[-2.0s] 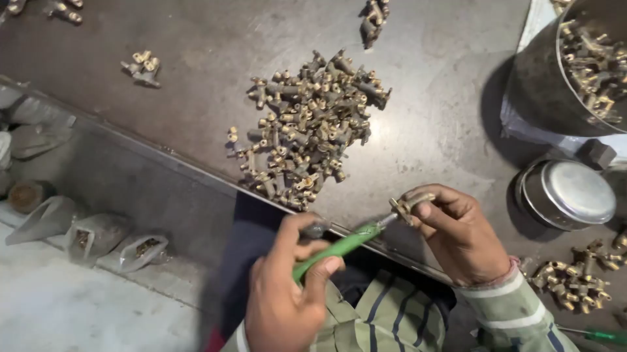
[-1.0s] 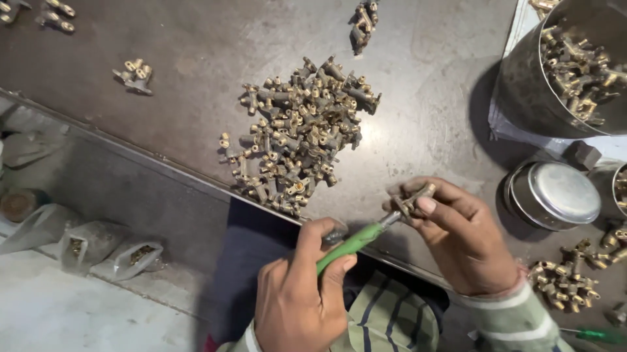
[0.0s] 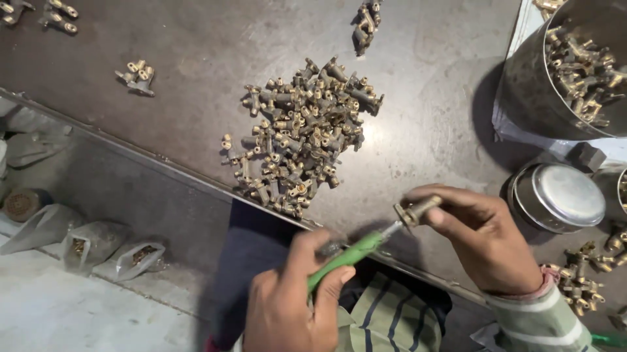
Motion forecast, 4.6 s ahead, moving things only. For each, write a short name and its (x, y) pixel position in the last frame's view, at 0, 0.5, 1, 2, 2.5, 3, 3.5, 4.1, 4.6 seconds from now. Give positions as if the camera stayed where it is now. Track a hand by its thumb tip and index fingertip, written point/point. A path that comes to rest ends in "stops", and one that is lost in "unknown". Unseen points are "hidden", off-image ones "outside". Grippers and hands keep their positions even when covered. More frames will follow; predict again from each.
green-handled tool: (354, 254) (341, 259) (338, 246) (301, 230) (362, 227) (309, 279) (333, 254) (397, 268) (445, 302)
brass valve body: (415, 211) (407, 224) hidden hidden hidden hidden hidden hidden hidden
brass valve body: (368, 101) (368, 101) (368, 101) (396, 119) (398, 199) (340, 247) (358, 221) hidden hidden
left hand: (343, 267)/(328, 235) (332, 266)/(316, 237) (328, 255)/(308, 218) (293, 243)/(276, 218) (346, 247)/(341, 216) (295, 289)/(291, 262) (319, 261)/(310, 232) (376, 276)/(346, 217) (357, 260)/(383, 213)
right hand: (432, 218)/(415, 199) (420, 228)/(411, 210) (585, 138)/(588, 130) (395, 116)/(400, 111) (401, 199)/(398, 194) (329, 254)/(329, 246) (367, 227)/(356, 207) (406, 243)/(391, 222) (430, 270)/(412, 246)

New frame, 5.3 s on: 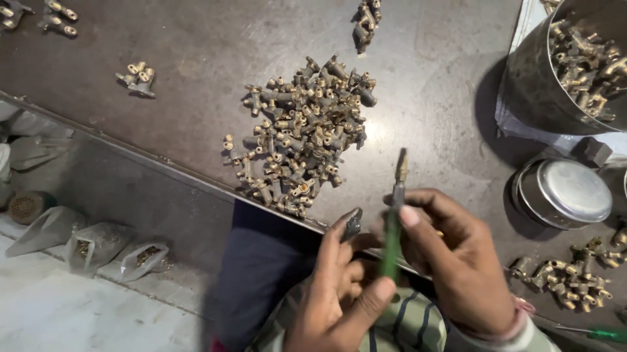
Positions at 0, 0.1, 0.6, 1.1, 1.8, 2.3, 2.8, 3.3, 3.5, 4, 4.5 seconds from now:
green-handled tool: (393, 240) (360, 223) (376, 230) (352, 243) (352, 237) (354, 244) (357, 232) (373, 227) (366, 241) (362, 228) (363, 241)
brass valve body: (431, 235) (430, 229) (424, 203) (416, 210) (420, 203) (426, 205) (405, 193) (415, 200) (455, 179) (409, 203) (414, 202)
left hand: (385, 281)/(356, 212) (342, 247)/(326, 212) (342, 248)/(349, 224) (324, 250)/(316, 223) (334, 247)/(320, 223) (334, 251)/(316, 219) (338, 249)/(324, 216) (359, 241)/(349, 219) (349, 252)/(336, 222) (339, 242)/(335, 225) (350, 250)/(342, 216)
right hand: (410, 218)/(394, 204) (393, 217)/(381, 199) (444, 195)/(421, 176) (435, 208)/(417, 180) (440, 181)/(413, 174) (457, 199)/(431, 191) (427, 190)/(407, 180) (430, 192)/(417, 189) (483, 166)/(460, 164) (426, 198)/(408, 195) (431, 204)/(418, 190)

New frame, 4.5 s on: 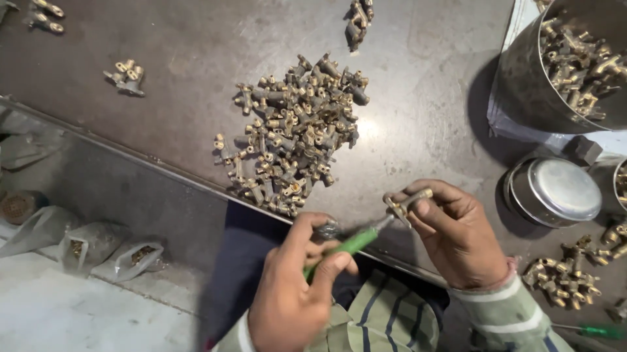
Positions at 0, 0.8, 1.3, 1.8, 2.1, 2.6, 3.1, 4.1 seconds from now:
green-handled tool: (353, 244) (357, 236) (355, 229) (338, 246) (338, 242) (300, 239) (306, 237) (272, 260)
brass valve body: (406, 204) (418, 198) (410, 186) (400, 211) (473, 180) hidden hidden hidden
brass valve body: (348, 137) (348, 137) (348, 137) (348, 137) (348, 137) (348, 137) (362, 165) (308, 229)
left hand: (339, 253)/(332, 219) (346, 251)/(332, 228) (342, 250)/(330, 224) (327, 259)/(310, 234) (338, 250)/(309, 215) (301, 245)/(278, 215) (304, 243)/(282, 215) (265, 273)/(252, 259)
right hand: (422, 207)/(410, 192) (441, 190)/(423, 172) (428, 180)/(411, 171) (413, 211)/(399, 201) (487, 186)/(477, 176) (385, 144)/(377, 123) (371, 177)/(375, 169) (369, 206)/(361, 205)

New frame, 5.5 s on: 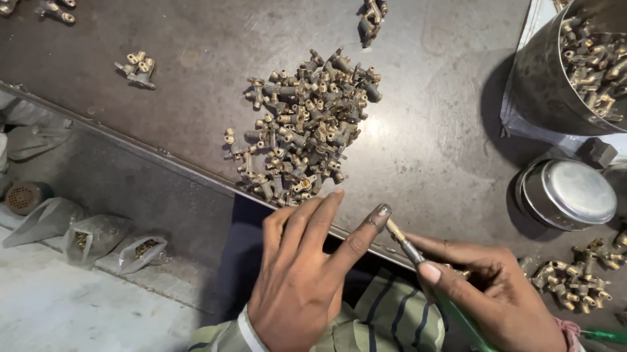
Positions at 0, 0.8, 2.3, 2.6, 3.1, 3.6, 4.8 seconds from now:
green-handled tool: (447, 301) (385, 244) (363, 255) (364, 239) (370, 250) (370, 253) (371, 228)
brass valve body: (456, 274) (425, 225) (417, 211) (422, 202) (440, 215) (422, 208) (421, 196)
left hand: (332, 260)/(380, 213) (395, 285)/(363, 215) (337, 267)/(339, 233) (348, 258)/(340, 228) (346, 256)/(336, 225) (348, 261)/(350, 246) (344, 246)/(346, 235)
right hand: (426, 272)/(411, 241) (396, 219)/(395, 206) (439, 205)/(422, 196) (448, 193)/(427, 189) (461, 216)/(455, 192) (444, 198)/(423, 189) (442, 194)/(421, 179)

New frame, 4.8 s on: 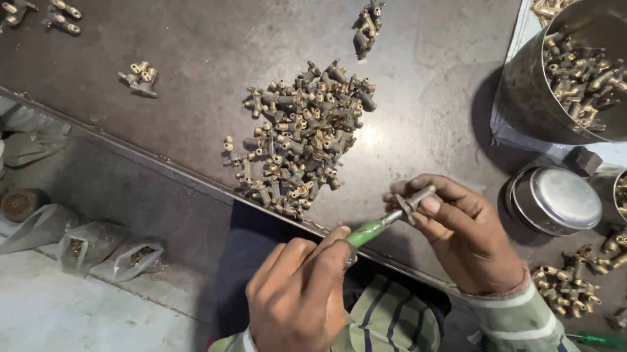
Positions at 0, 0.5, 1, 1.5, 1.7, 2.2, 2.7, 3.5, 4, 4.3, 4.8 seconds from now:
green-handled tool: (364, 234) (351, 240) (329, 233) (304, 236) (290, 235) (322, 232) (328, 215) (292, 271) (366, 258) (440, 296) (444, 310)
brass valve body: (413, 202) (407, 214) hidden hidden hidden hidden hidden hidden hidden hidden hidden
brass valve body: (367, 102) (367, 102) (367, 102) (372, 101) (369, 98) (424, 102) (401, 147) (327, 238) hidden hidden hidden
brass valve body: hidden (362, 86) (362, 86) (362, 86) (362, 86) (362, 86) (398, 162) stops
left hand: (338, 251)/(340, 240) (311, 261)/(321, 238) (321, 245)/(299, 222) (302, 243)/(277, 223) (289, 239)/(265, 224) (319, 237)/(294, 218) (322, 223)/(303, 207) (289, 278)/(274, 259) (355, 269)/(333, 223) (356, 288)/(347, 227) (336, 257)/(373, 225)
right hand: (433, 201)/(413, 186) (421, 218)/(408, 206) (532, 162)/(526, 149) (381, 96)/(382, 88) (366, 84)/(373, 81) (396, 95)/(402, 89) (407, 155)/(400, 139) (405, 206)/(396, 194) (412, 246)/(388, 228) (420, 258)/(404, 235) (422, 279)/(406, 251)

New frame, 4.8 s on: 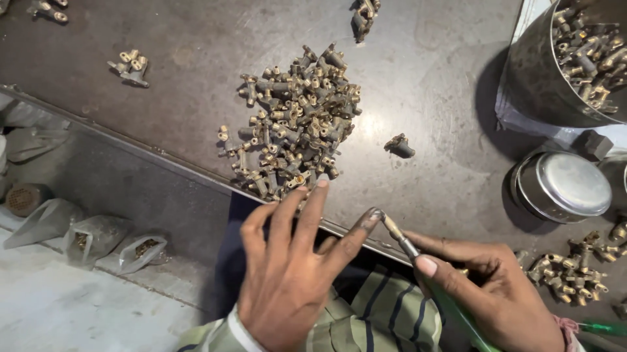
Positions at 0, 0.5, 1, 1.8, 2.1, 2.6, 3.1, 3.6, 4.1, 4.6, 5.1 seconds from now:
green-handled tool: (446, 298) (431, 277) (341, 229) (341, 233) (351, 228) (371, 235) (358, 233) (357, 229) (359, 240) (339, 239) (322, 233)
brass valve body: hidden hidden (426, 181) (408, 194) (407, 194) (423, 190) (439, 171) (412, 198) (420, 196) (414, 203) hidden
left hand: (333, 246)/(371, 212) (380, 279)/(349, 204) (321, 242)/(307, 222) (316, 241)/(305, 214) (326, 244)/(320, 225) (349, 249)/(347, 225) (342, 246)/(329, 216) (327, 247)/(328, 226) (341, 246)/(329, 211) (327, 245)/(312, 214) (313, 239)/(293, 206)
right hand: (423, 267)/(407, 238) (416, 238)/(401, 219) (457, 169)/(433, 161) (428, 201)/(413, 181) (426, 192)/(412, 184) (439, 188)/(421, 182) (462, 169)/(442, 169) (426, 198)/(411, 192) (439, 203)/(421, 187) (432, 210)/(419, 195) (560, 123)/(555, 119)

